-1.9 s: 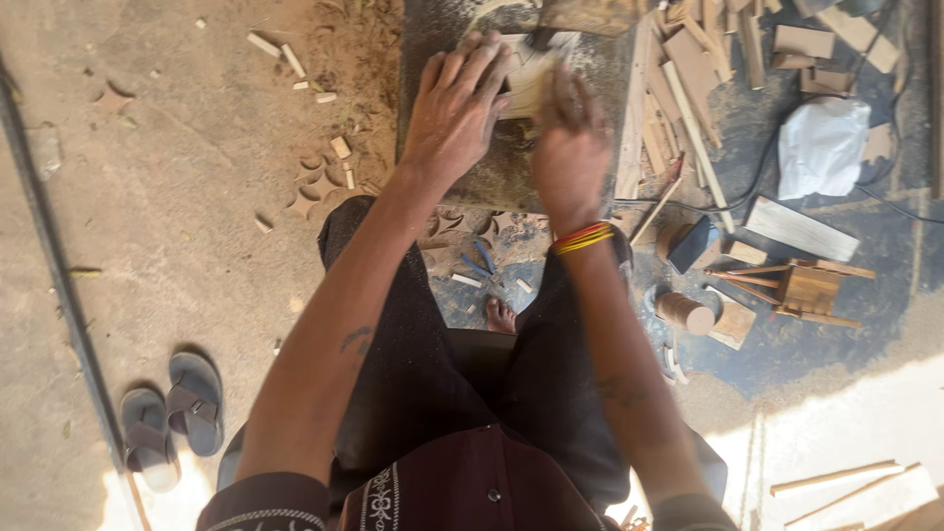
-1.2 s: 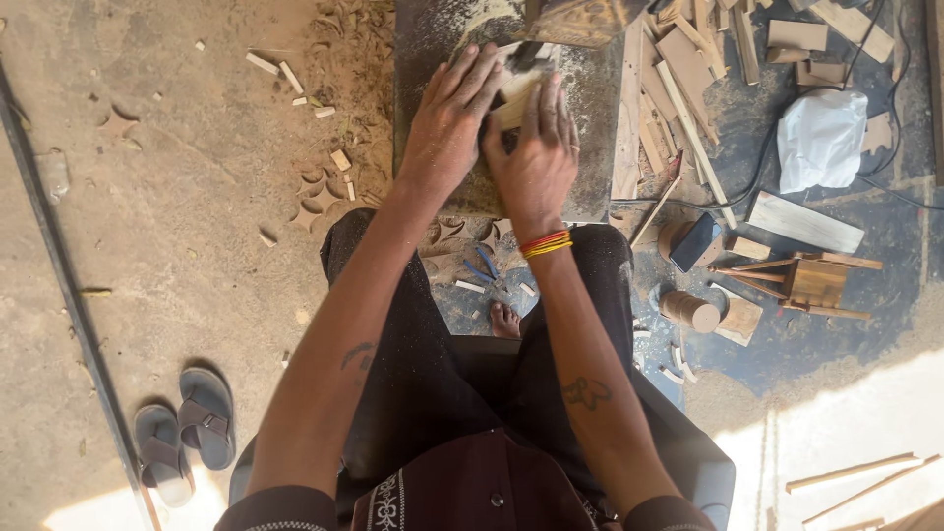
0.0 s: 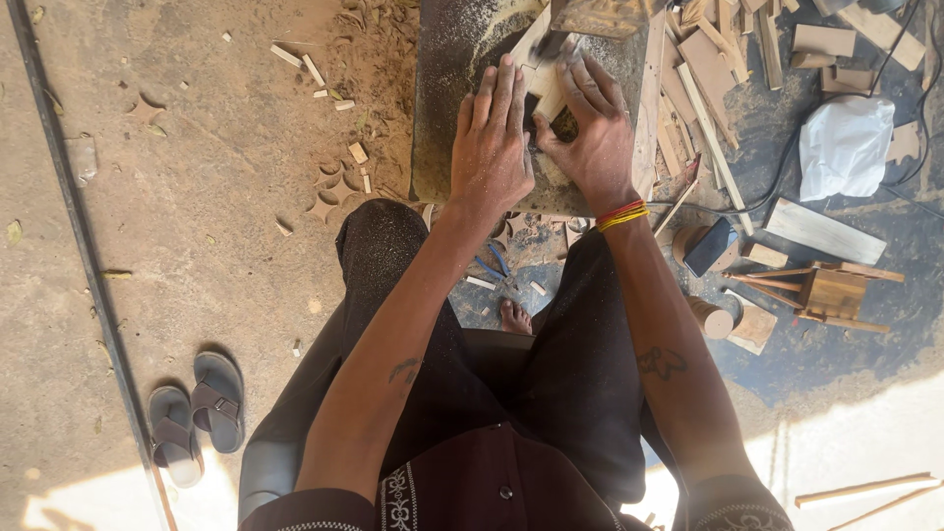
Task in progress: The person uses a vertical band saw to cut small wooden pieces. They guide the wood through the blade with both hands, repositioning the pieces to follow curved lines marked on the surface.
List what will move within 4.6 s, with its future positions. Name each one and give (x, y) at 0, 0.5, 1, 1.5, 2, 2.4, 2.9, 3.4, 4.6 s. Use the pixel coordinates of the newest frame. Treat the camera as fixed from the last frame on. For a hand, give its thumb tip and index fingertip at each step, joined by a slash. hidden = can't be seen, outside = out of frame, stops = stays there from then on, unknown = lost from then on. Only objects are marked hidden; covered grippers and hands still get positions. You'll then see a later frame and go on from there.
notched pale wooden board: (534, 74) (537, 71) (534, 75) (535, 70) (534, 70) (534, 68) (534, 66) (536, 64) (522, 45)
left hand: (513, 140)/(516, 68) (536, 145)/(518, 77) (526, 138)/(528, 77) (527, 129)/(530, 68) (526, 126)/(531, 63) (531, 119)/(534, 61) (529, 126)/(528, 64) (532, 124)/(528, 59) (492, 101)/(503, 48)
right hand: (540, 117)/(565, 63) (546, 121)/(559, 63) (550, 118)/(562, 56) (550, 112)/(563, 55) (550, 106)/(560, 58) (556, 108)/(566, 60) (552, 106)/(561, 64) (555, 102)/(563, 68) (511, 111)/(520, 104)

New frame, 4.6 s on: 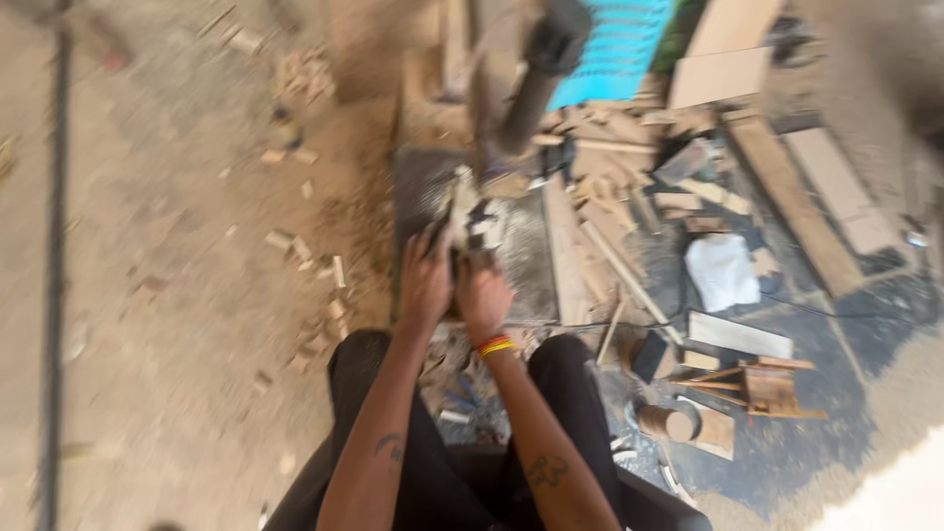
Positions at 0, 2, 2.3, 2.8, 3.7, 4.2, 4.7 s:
small curved wooden strip: hidden (302, 303) (307, 279) (365, 319) hidden hidden hidden
left hand: (447, 245)/(451, 211) (302, 297)/(312, 287) (306, 290)/(320, 267) (364, 330)/(374, 304) (521, 432)/(520, 391) (436, 343)/(434, 324) (440, 269)/(456, 237)
right hand: (461, 251)/(467, 247) (498, 283)/(494, 267) (481, 275)/(478, 256) (397, 315)/(397, 294) (696, 483)/(700, 476) (740, 392)/(733, 388) (465, 268)/(472, 255)

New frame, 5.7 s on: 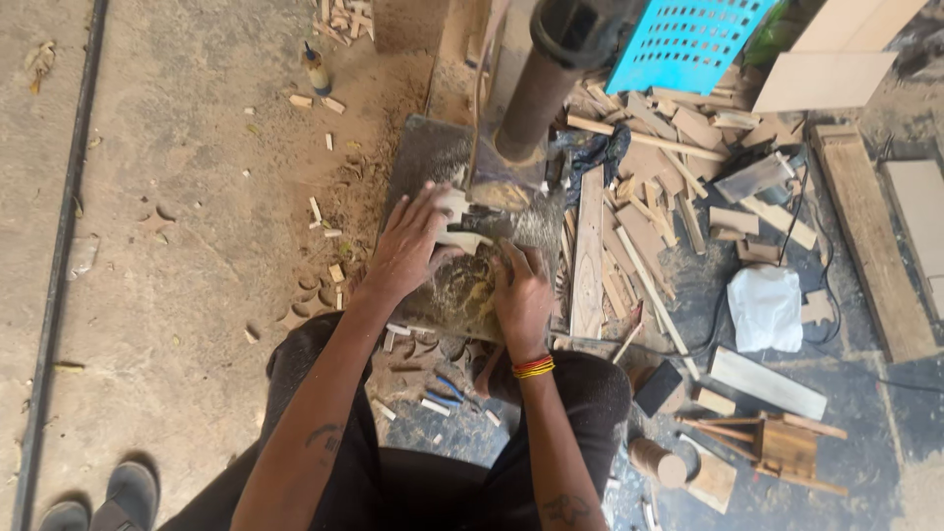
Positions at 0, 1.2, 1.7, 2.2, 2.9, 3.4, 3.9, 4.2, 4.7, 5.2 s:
left hand: (465, 253)/(447, 206) (471, 254)/(473, 191) (469, 250)/(476, 193) (467, 249)/(476, 196) (469, 247)/(478, 194) (468, 245)/(478, 192) stops
right hand: (497, 260)/(502, 246) (487, 241)/(499, 242) (488, 239)/(498, 241) (487, 238)/(499, 241) (491, 236)/(501, 238) (492, 232)/(503, 237) stops

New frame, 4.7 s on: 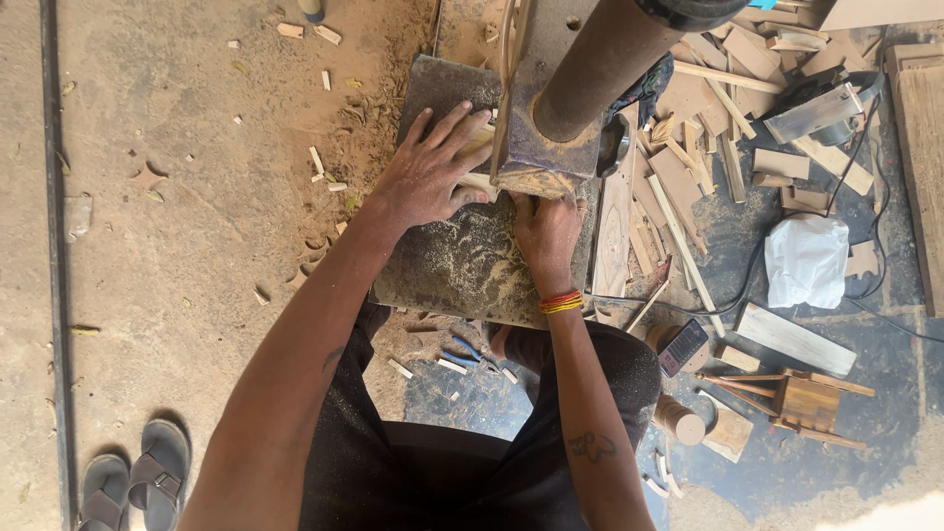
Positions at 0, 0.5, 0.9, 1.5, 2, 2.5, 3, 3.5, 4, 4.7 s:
notched pale wooden board: (475, 167) (476, 165) (475, 165) (460, 237) (471, 231) (475, 222) (476, 220) stops
left hand: (487, 203)/(498, 142) (488, 200)/(496, 140) (489, 196)/(495, 135) (456, 231)/(423, 195) (466, 253)/(466, 208) (465, 240)/(479, 201) (470, 237)/(480, 197) (472, 234)/(482, 195) (474, 247)/(483, 196) (471, 234)/(483, 193)
right hand: (517, 191)/(528, 192) (520, 190)/(530, 192) (533, 193)/(538, 191) (510, 262)/(510, 242) (474, 277)/(476, 239) (452, 290)/(474, 235) (458, 278)/(472, 235) (464, 276)/(473, 232) (471, 280)/(477, 247) (465, 270)/(472, 243)

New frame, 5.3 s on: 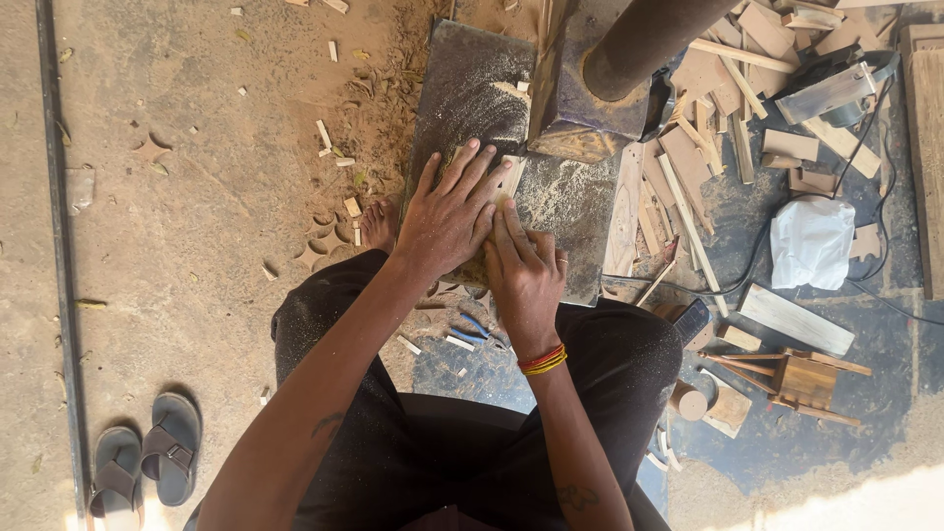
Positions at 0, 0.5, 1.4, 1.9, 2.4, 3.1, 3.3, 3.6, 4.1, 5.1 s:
left hand: (494, 206)/(504, 163) (494, 201)/(504, 158) (500, 194)/(508, 147) (493, 188)/(509, 149) (495, 185)/(511, 145) (495, 183)/(517, 141) (496, 184)/(515, 140) (498, 181)/(514, 138) (498, 181)/(515, 136) (497, 175)/(512, 130)
right hand: (489, 244)/(497, 213) (491, 239)/(498, 210) (490, 236)/(498, 209) (487, 237)/(498, 205) (492, 234)/(500, 207) (488, 231)/(499, 212) (489, 229)/(500, 208) (494, 229)/(502, 202) (495, 226)/(504, 205) (502, 222)/(507, 199)

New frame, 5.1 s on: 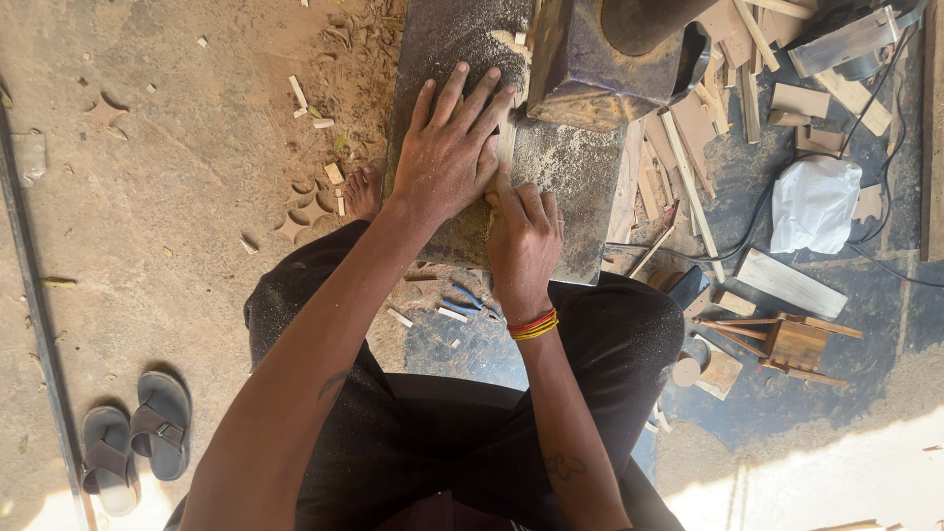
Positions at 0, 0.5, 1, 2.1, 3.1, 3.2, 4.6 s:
left hand: (489, 141)/(507, 89) (491, 138)/(507, 87) (491, 136)/(506, 83) (498, 140)/(510, 81) (494, 133)/(517, 81) (494, 132)/(517, 80) (496, 125)/(514, 71)
right hand: (495, 195)/(501, 170) (503, 195)/(501, 174) (510, 193)/(503, 169) (505, 189)/(511, 178) (509, 186)/(511, 170) (509, 185)/(511, 169) (511, 176)/(514, 162)

